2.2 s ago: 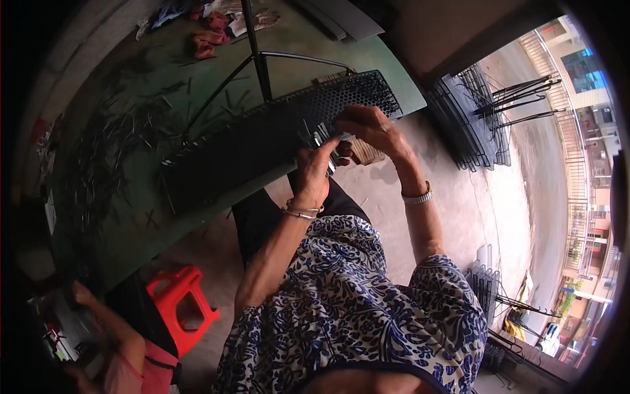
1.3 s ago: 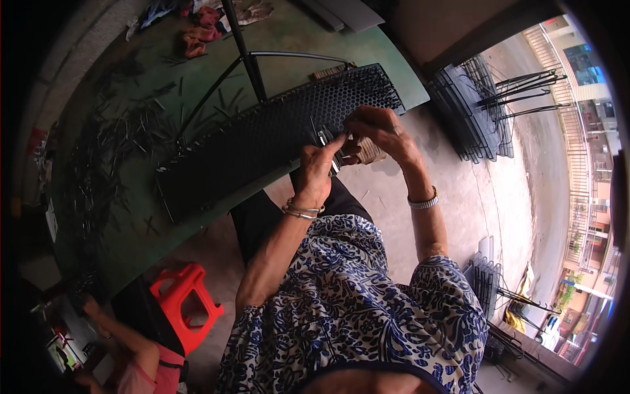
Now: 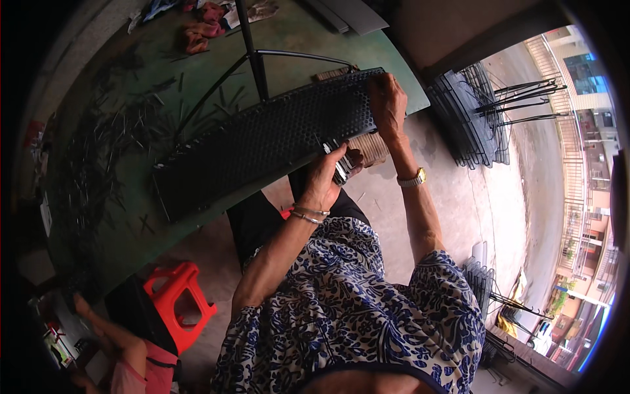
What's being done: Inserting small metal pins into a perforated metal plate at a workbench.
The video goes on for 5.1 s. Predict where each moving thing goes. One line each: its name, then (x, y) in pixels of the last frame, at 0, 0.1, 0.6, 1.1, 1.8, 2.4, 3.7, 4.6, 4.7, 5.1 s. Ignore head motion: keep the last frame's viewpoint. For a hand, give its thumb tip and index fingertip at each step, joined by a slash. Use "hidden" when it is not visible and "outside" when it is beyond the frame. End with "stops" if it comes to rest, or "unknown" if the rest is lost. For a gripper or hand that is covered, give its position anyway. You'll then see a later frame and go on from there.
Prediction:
right hand: (373, 81)/(377, 80) (373, 81)/(377, 80) (371, 82)/(374, 80) (361, 84)/(362, 81) (365, 87)/(366, 81) (358, 138)/(355, 136) (388, 85)/(390, 84) (371, 85)/(370, 79) (372, 87)/(369, 80) (357, 129)/(358, 132)

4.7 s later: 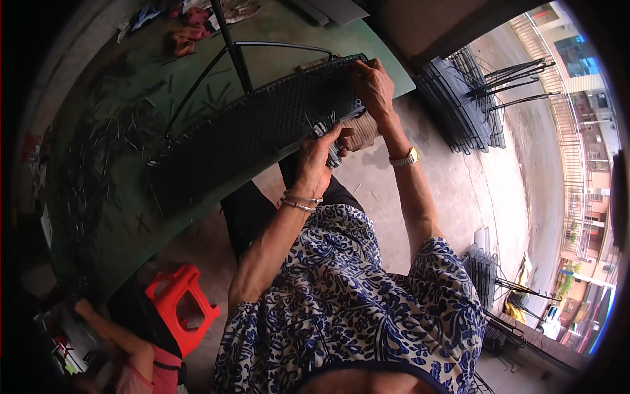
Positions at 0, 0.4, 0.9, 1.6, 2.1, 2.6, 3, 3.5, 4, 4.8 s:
small metal pin: hidden hidden (344, 126) (373, 89) hidden hidden hidden hidden hidden hidden
small metal pin: hidden hidden hidden hidden hidden hidden hidden hidden (343, 120) (351, 71)
right hand: (354, 73)/(351, 67) (340, 112)/(342, 116) (349, 114)/(346, 114) (375, 79)/(374, 77) (367, 80)/(369, 77) (359, 79)/(357, 75) (362, 79)/(361, 72) (364, 88)/(367, 82) (357, 104)/(358, 105) (351, 71)/(352, 69)

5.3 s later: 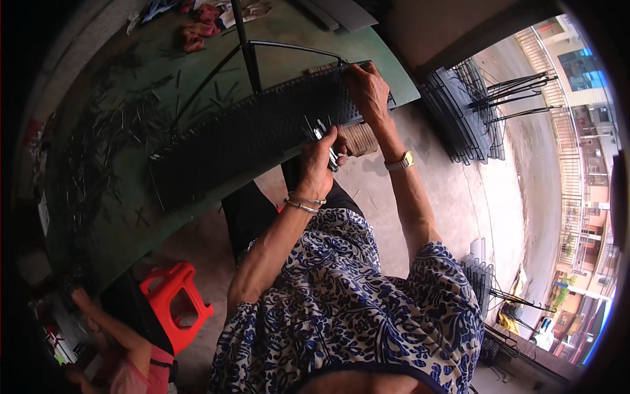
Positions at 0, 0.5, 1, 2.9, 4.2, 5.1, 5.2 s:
left hand: (335, 127)/(341, 129) (341, 129)/(344, 128) (335, 127)/(339, 129) (340, 132)/(344, 131) (344, 129)/(347, 131) (346, 134)/(348, 137) (346, 134)/(347, 137)
right hand: (346, 76)/(346, 71) (348, 77)/(350, 71) (352, 77)/(354, 74) (364, 78)/(363, 75) (349, 113)/(348, 108) (354, 123)/(347, 120) (354, 122)/(347, 121)

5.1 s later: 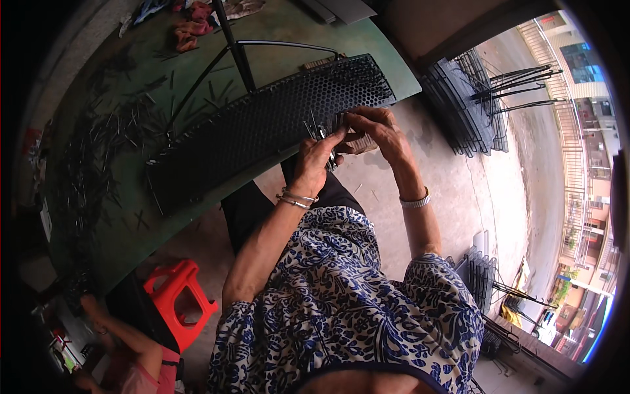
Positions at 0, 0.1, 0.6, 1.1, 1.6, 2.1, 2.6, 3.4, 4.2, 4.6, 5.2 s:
bundle of small metal pins: (324, 138) (324, 138) (328, 142) (334, 148) (332, 145) (332, 139) (331, 142) stops
small metal pin: (345, 124) (344, 124) (367, 100) hidden hidden hidden hidden hidden hidden hidden hidden
right hand: (352, 120)/(345, 117) (352, 120)/(345, 117) (375, 90)/(372, 89) (374, 76)/(375, 72) (368, 81)/(367, 78) (362, 79)/(363, 77) (362, 79)/(361, 73) (361, 97)/(365, 91) (392, 83)/(391, 80) (386, 80)/(385, 77) (382, 83)/(378, 77)

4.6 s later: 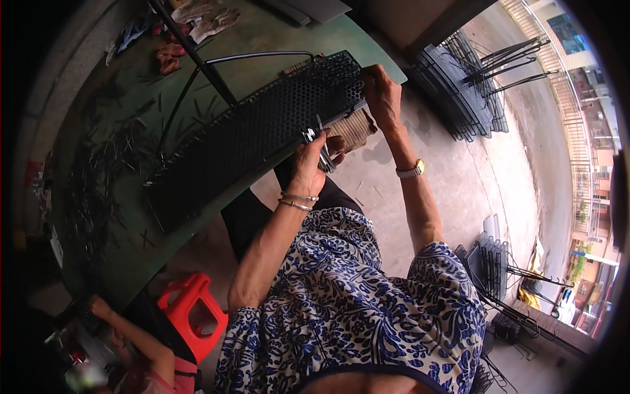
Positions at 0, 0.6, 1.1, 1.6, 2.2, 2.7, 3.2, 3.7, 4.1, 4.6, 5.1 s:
small metal pin: hidden hidden hidden (342, 127) (370, 97) hidden hidden hidden hidden hidden hidden
left hand: (324, 131)/(329, 132) (329, 131)/(333, 134) (331, 130)/(331, 138) (341, 131)/(342, 138) (339, 132)/(339, 141) (328, 130)/(334, 128) (332, 132)/(335, 130) (333, 131)/(339, 127) (328, 129)/(337, 127) (334, 132)/(338, 127) (336, 132)/(340, 133)
right hand: (367, 74)/(366, 71) (363, 78)/(357, 72) (353, 84)/(347, 75) (347, 122)/(347, 119) (380, 89)/(378, 86) (376, 85)/(377, 82) (377, 81)/(378, 80) (373, 80)/(375, 79) (369, 82)/(370, 81) (366, 85)/(367, 82) (364, 82)/(366, 80)

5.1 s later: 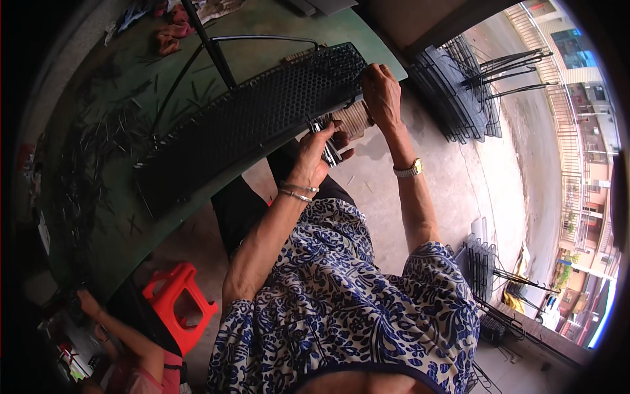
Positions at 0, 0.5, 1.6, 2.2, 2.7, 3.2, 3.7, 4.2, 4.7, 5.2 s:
bundle of small metal pins: (326, 143) (325, 135) (324, 132) (325, 130) (321, 117) (318, 132) (323, 141) (325, 139) (323, 133) (321, 131)
small metal pin: hidden hidden hidden (348, 117) (349, 104) (360, 87) hidden hidden hidden hidden
left hand: (333, 122)/(337, 123) (337, 121)/(343, 123) (337, 119)/(342, 123) (346, 123)/(350, 125) (339, 107)/(342, 113) (327, 112)/(333, 110) (323, 116)/(331, 117) (329, 112)/(338, 114) (343, 124)/(343, 128) (339, 120)/(344, 123)
right hand: (364, 75)/(367, 73) (362, 72)/(364, 72) (365, 86)/(369, 81) (354, 112)/(352, 111) (361, 87)/(358, 89) (373, 77)/(370, 76) (371, 73)/(370, 71) (357, 79)/(356, 73) (346, 118)/(343, 116) (355, 112)/(350, 108)

